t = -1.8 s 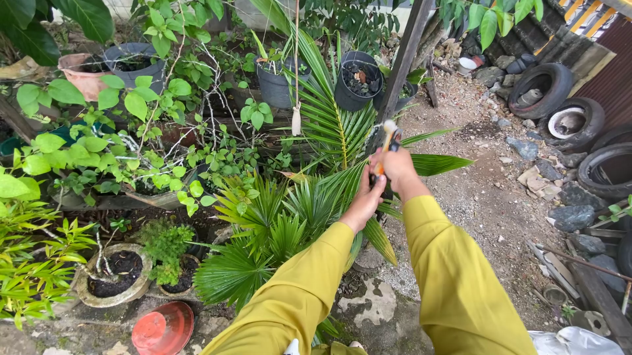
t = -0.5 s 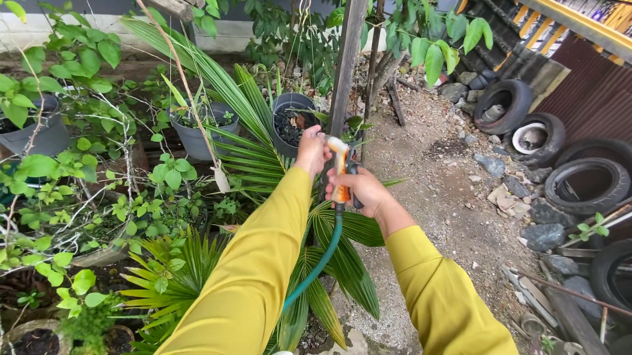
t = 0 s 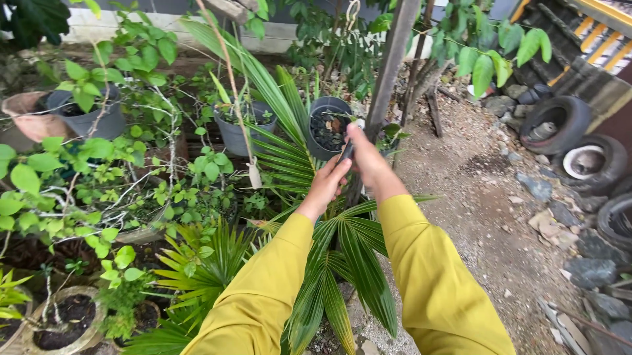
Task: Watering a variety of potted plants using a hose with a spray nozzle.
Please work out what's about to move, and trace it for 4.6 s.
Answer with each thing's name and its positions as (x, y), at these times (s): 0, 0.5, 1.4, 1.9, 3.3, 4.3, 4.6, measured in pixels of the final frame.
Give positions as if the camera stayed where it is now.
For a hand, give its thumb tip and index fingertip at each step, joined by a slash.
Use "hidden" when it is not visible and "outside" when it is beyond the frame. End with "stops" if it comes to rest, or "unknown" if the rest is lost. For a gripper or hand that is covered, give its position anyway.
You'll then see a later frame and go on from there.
green garden hose with orange and white spray nozzle: (349, 148) (346, 168) (363, 169) (380, 168) (411, 123) (482, 116) (473, 114)
left hand: (346, 162)/(350, 157) (332, 185)/(340, 180) (345, 150)/(353, 158) (353, 132)/(358, 134) (345, 165)/(328, 176) (327, 226)/(315, 225) (335, 262)/(336, 253)
right hand: (357, 122)/(345, 140) (370, 118)/(365, 123) (367, 170)/(360, 173) (372, 178)/(371, 177) (401, 123)/(404, 134) (479, 108)/(470, 117) (472, 104)/(464, 110)

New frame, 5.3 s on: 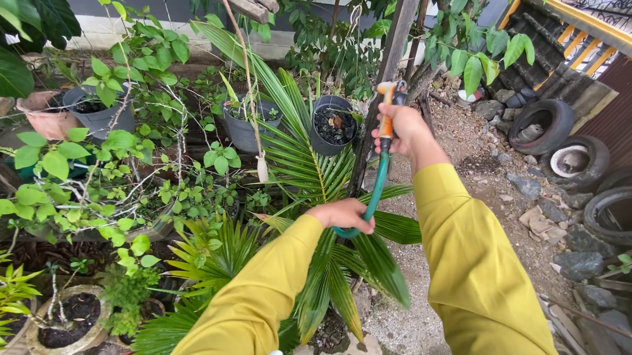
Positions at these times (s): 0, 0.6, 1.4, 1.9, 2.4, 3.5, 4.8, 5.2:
green garden hose with orange and white spray nozzle: (387, 114) (340, 130) (289, 78) (295, 83) (345, 114) (250, 133) (279, 197) (295, 197)
left hand: (365, 237)/(369, 232) (332, 171)/(343, 178) (302, 99)/(296, 93) (305, 104)/(301, 100) (346, 129)/(352, 130) (256, 153)/(263, 144) (268, 248)/(261, 197) (223, 241)/(223, 239)
right hand: (383, 106)/(380, 118) (331, 133)/(335, 135) (281, 72)/(279, 84) (288, 80)/(286, 89) (339, 101)/(340, 124) (238, 134)/(243, 143) (274, 181)/(276, 190) (291, 183)/(284, 190)

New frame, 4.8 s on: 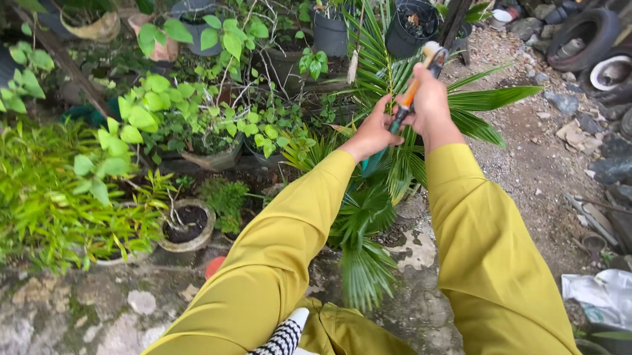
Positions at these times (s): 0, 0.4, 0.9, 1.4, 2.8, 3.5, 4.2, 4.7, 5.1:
green garden hose with orange and white spray nozzle: (415, 87) (446, 75) (452, 83) (409, 131) (258, 134) (127, 80) (96, 81) (115, 66) (115, 68)
left hand: (402, 139)/(390, 94) (353, 140)/(351, 140) (266, 109)/(261, 118) (238, 114)/(265, 141) (252, 149)/(270, 157) (99, 101)/(131, 82) (93, 94)/(116, 105) (124, 84)/(138, 89) (119, 76)/(135, 87)
right hand: (417, 67)/(410, 81) (460, 50)/(440, 66) (490, 58)/(454, 68) (449, 120)/(421, 111) (246, 140)/(251, 139) (124, 69)/(142, 76) (74, 77)/(103, 94) (104, 66)/(122, 82) (102, 64)/(122, 78)

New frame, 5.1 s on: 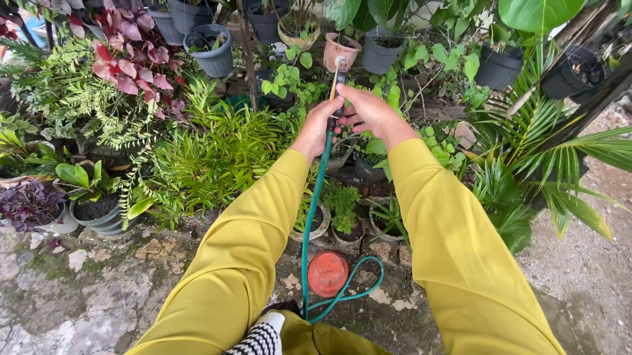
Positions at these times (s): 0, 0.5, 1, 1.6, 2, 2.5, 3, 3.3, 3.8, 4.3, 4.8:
green garden hose with orange and white spray nozzle: (338, 89) (333, 71) (322, 48) (317, 44) (332, 60) (375, 73) (374, 76) (371, 85) (342, 92) (329, 112) (336, 77)
left hand: (341, 97)/(341, 108) (337, 82)/(337, 92) (324, 58)/(325, 68) (323, 58)/(322, 64) (335, 71)/(333, 79) (378, 89)/(380, 88) (375, 87)/(374, 92) (366, 103)/(369, 106) (331, 103)/(329, 112) (304, 115)/(312, 123) (310, 78)/(336, 86)
right hand: (339, 85)/(336, 98) (334, 68)/(334, 87) (319, 49)/(326, 65) (328, 49)/(340, 64) (335, 54)/(343, 72) (375, 73)/(371, 87) (378, 79)/(386, 92) (369, 78)/(371, 92) (384, 68)/(376, 81) (369, 90)/(369, 89) (326, 82)/(334, 85)

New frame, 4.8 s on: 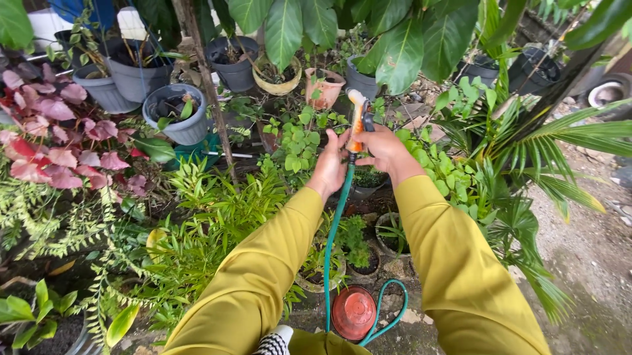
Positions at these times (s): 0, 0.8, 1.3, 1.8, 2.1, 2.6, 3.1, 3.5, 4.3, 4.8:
green garden hose with orange and white spray nozzle: (357, 124) (368, 161) (365, 159) (375, 176) (358, 204) (295, 193) (189, 153) (185, 152) (213, 126) (217, 122)
left hand: (328, 130)/(350, 131) (347, 122)/(350, 133) (334, 122)/(349, 126) (380, 235)/(386, 252) (369, 265)/(373, 270) (317, 285)/(316, 283) (217, 210)/(214, 186) (176, 179)/(204, 176) (214, 154)/(223, 146) (212, 149)/(231, 152)
right hand: (352, 133)/(352, 131) (359, 164)/(352, 163) (352, 161)/(354, 166) (360, 187)/(363, 187) (341, 219)/(347, 218) (276, 211)/(282, 209) (170, 162)/(179, 158) (173, 161)/(182, 162) (203, 140)/(209, 137) (205, 141)/(211, 131)

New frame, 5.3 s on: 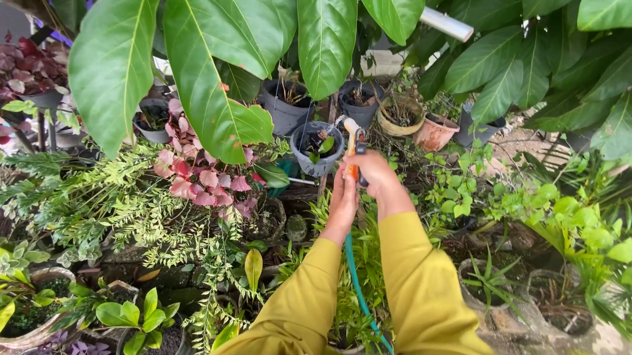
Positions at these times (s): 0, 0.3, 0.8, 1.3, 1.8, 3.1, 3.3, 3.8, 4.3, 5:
green garden hose with orange and white spray nozzle: (354, 148) (364, 146) (384, 153) (402, 202) (405, 145) (392, 99) (371, 94) (343, 117) (364, 164) (361, 306)
left hand: (348, 172)/(345, 164) (365, 167)/(356, 160) (378, 180)/(386, 186) (408, 231)/(404, 223) (397, 159)/(404, 163) (381, 118)/(393, 122) (361, 113)/(376, 112) (329, 120)/(348, 129) (347, 176)/(375, 192) (348, 317)/(368, 351)
right hand: (345, 153)/(345, 154) (352, 147)/(354, 152) (369, 162)/(372, 162) (393, 212)/(393, 205) (391, 152)/(394, 153) (379, 108)/(383, 101) (351, 106)/(358, 100) (330, 108)/(337, 103) (351, 162)/(358, 167) (340, 299)/(353, 307)

